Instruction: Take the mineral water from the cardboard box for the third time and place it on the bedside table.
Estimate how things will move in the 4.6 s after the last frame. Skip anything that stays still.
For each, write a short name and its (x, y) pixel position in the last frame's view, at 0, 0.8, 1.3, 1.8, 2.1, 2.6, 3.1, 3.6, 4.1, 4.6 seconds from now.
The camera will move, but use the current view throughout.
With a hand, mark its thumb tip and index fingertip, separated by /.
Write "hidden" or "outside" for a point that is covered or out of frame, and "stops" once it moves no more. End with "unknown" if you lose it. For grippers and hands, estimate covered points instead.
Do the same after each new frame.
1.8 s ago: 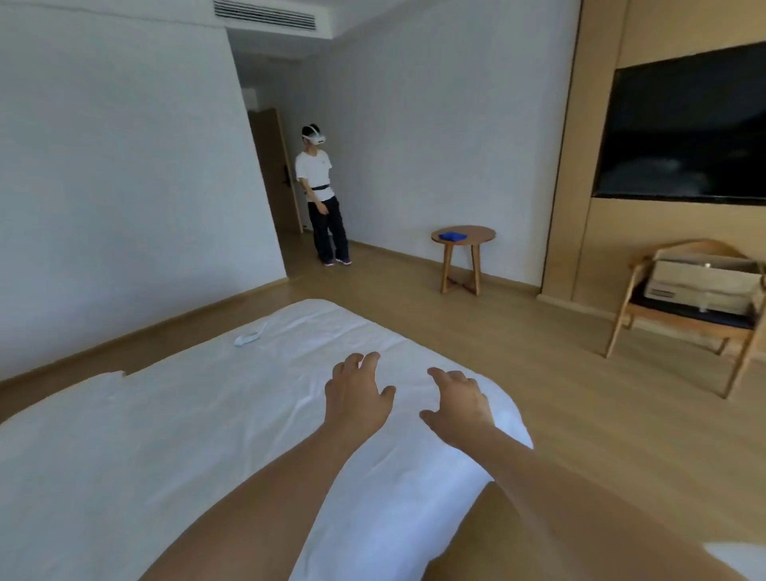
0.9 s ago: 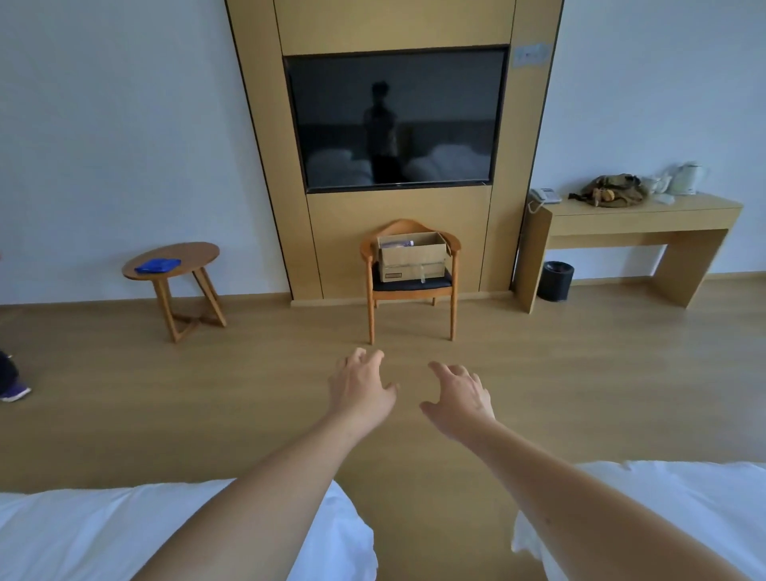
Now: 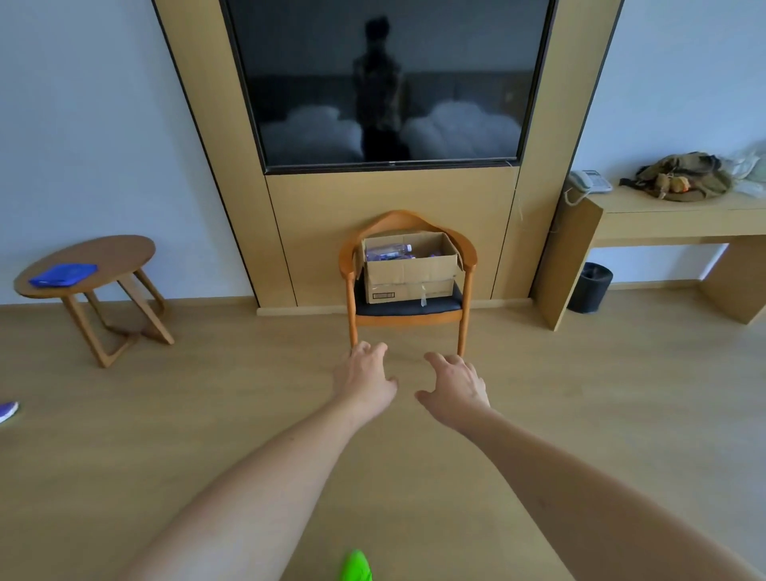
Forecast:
clear white-capped water bottle: (389, 253) (389, 253) (389, 253) (389, 253) (389, 253) (389, 255) (393, 255) (402, 212) (420, 177) (464, 180)
clear white-capped water bottle: hidden hidden hidden (391, 267) (391, 267) (391, 267) (394, 262) (411, 218) (430, 188) (470, 195)
left hand: (396, 376)/(384, 349) (393, 253)/(386, 243) (397, 227)/(393, 222) (393, 234)/(389, 229) (390, 242)/(384, 238) (390, 263)/(388, 249) (388, 255)/(391, 249) (407, 212)/(400, 213) (433, 167)/(431, 178) (477, 153)/(478, 183)
right hand: (417, 390)/(426, 354) (407, 266)/(414, 253) (415, 235)/(420, 226) (406, 242)/(411, 240) (397, 253)/(401, 256) (399, 261)/(401, 270) (400, 257)/(403, 265) (413, 206)/(414, 214) (429, 168)/(422, 181) (478, 178)/(481, 187)

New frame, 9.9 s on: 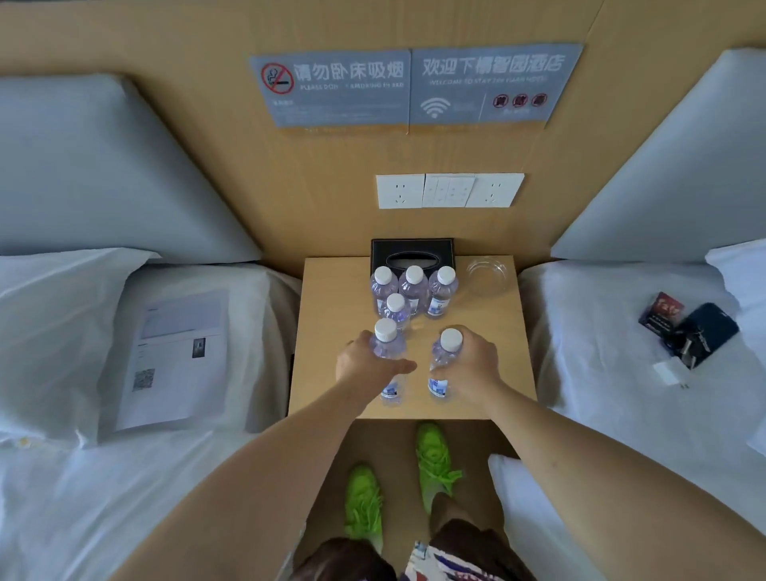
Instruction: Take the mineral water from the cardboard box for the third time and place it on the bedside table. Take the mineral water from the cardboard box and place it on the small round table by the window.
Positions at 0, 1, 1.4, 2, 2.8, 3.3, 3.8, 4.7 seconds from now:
clear white-capped water bottle: (388, 357) (403, 345) (412, 344) (414, 341) (403, 355) hidden hidden hidden
clear white-capped water bottle: (444, 363) (430, 313) (431, 313) (429, 311) (428, 320) (428, 320) hidden hidden
left hand: (415, 361)/(381, 342) (412, 355)/(394, 334) (422, 344)/(398, 335) (437, 349)/(396, 330) (416, 290)/(402, 258) (733, 511)/(726, 417) unknown
right hand: (429, 377)/(440, 345) (425, 327)/(430, 295) (422, 325)/(441, 302) (435, 333)/(439, 299) (455, 325)/(462, 304) (722, 577)/outside unknown

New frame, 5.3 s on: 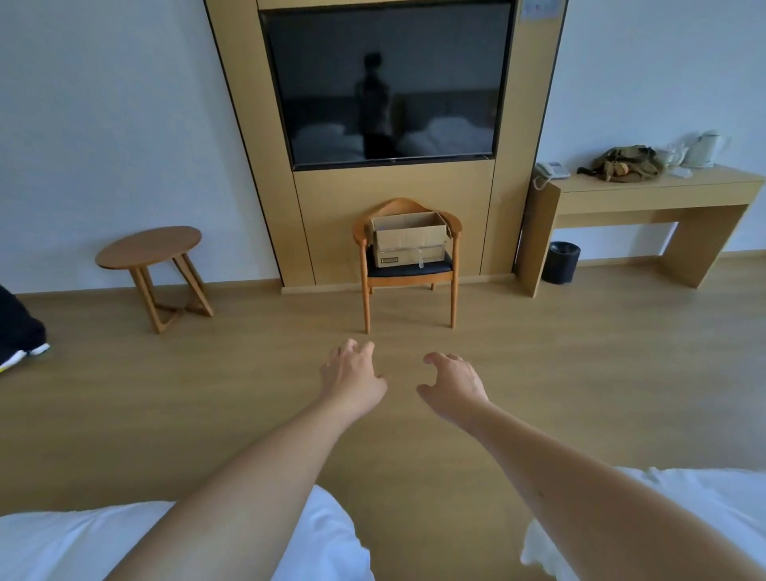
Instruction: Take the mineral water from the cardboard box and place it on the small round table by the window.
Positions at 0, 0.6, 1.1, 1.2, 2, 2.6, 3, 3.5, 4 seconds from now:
left hand: (387, 374)/(370, 343) (425, 284)/(414, 273) (417, 235)/(409, 224) (421, 231)/(414, 220) (426, 202)/(421, 199) (413, 200)/(409, 200) (406, 206)/(402, 207) (406, 228)/(401, 230) (393, 245)/(400, 242)
right hand: (421, 387)/(426, 358) (441, 293)/(444, 279) (434, 241)/(438, 232) (434, 237)/(437, 229) (437, 209)/(439, 206) (429, 204)/(428, 204) (424, 211)/(425, 213) (422, 230)/(422, 233) (416, 244)/(412, 246)

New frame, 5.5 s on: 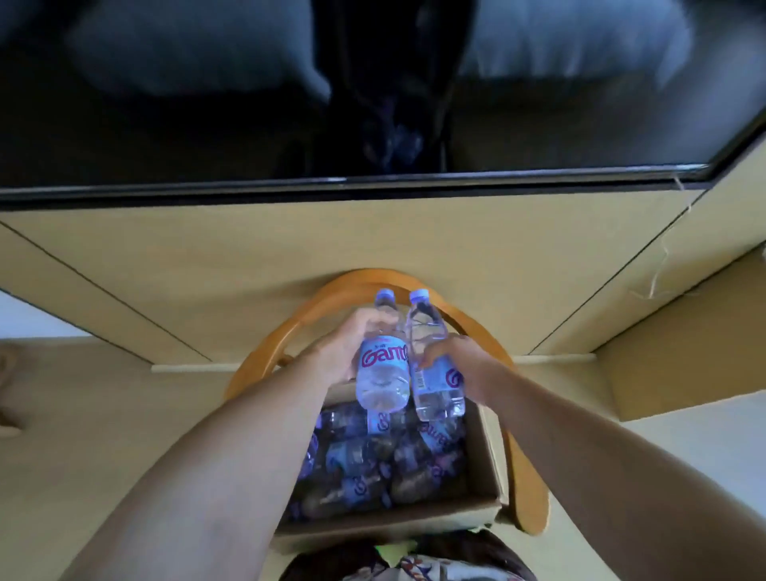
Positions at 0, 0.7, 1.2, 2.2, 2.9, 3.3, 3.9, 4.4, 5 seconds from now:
blue-capped Ganten water bottle: (383, 356) (601, 428) outside hidden hidden hidden hidden hidden hidden
blue-capped Ganten water bottle: (432, 358) (702, 530) hidden hidden hidden hidden hidden hidden hidden
left hand: (400, 326)/(403, 333) (703, 419)/(661, 418) unknown
right hand: (424, 373)/(413, 357) (690, 471)/(691, 479) unknown

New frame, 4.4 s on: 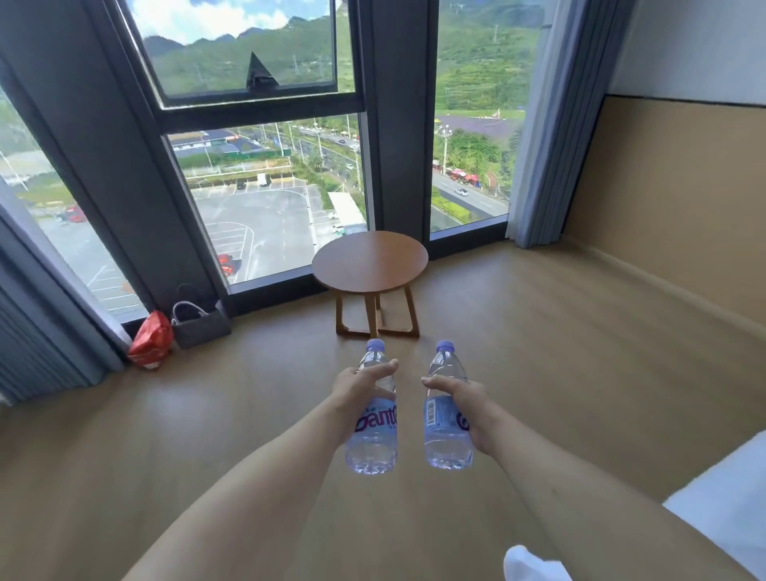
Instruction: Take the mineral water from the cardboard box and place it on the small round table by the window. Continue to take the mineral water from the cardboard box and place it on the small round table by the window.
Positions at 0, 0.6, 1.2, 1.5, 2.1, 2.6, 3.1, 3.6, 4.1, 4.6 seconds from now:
blue-capped Ganten water bottle: (373, 411) (375, 299) (357, 247) (351, 233) (346, 219) (339, 227) (343, 229) stops
blue-capped Ganten water bottle: (446, 409) (420, 290) (394, 238) (380, 226) (371, 217) (358, 224) (356, 231) (356, 229) (356, 220) (356, 220)
left hand: (402, 365)/(387, 378) (393, 270)/(382, 285) (369, 225)/(362, 239) (362, 213)/(355, 228) (351, 205)/(346, 215) (344, 225)/(337, 223) (349, 228)/(341, 225) (351, 231)/(341, 229) (343, 213)/(329, 211) (291, 207)/(269, 205)
right hand: (418, 385)/(432, 386) (405, 260)/(406, 284) (381, 223)/(385, 237) (368, 213)/(371, 227) (360, 208)/(365, 219) (350, 223)/(359, 224) (349, 234)/(358, 231) (349, 232)/(363, 228) (348, 212)/(352, 201) (300, 210)/(288, 197)

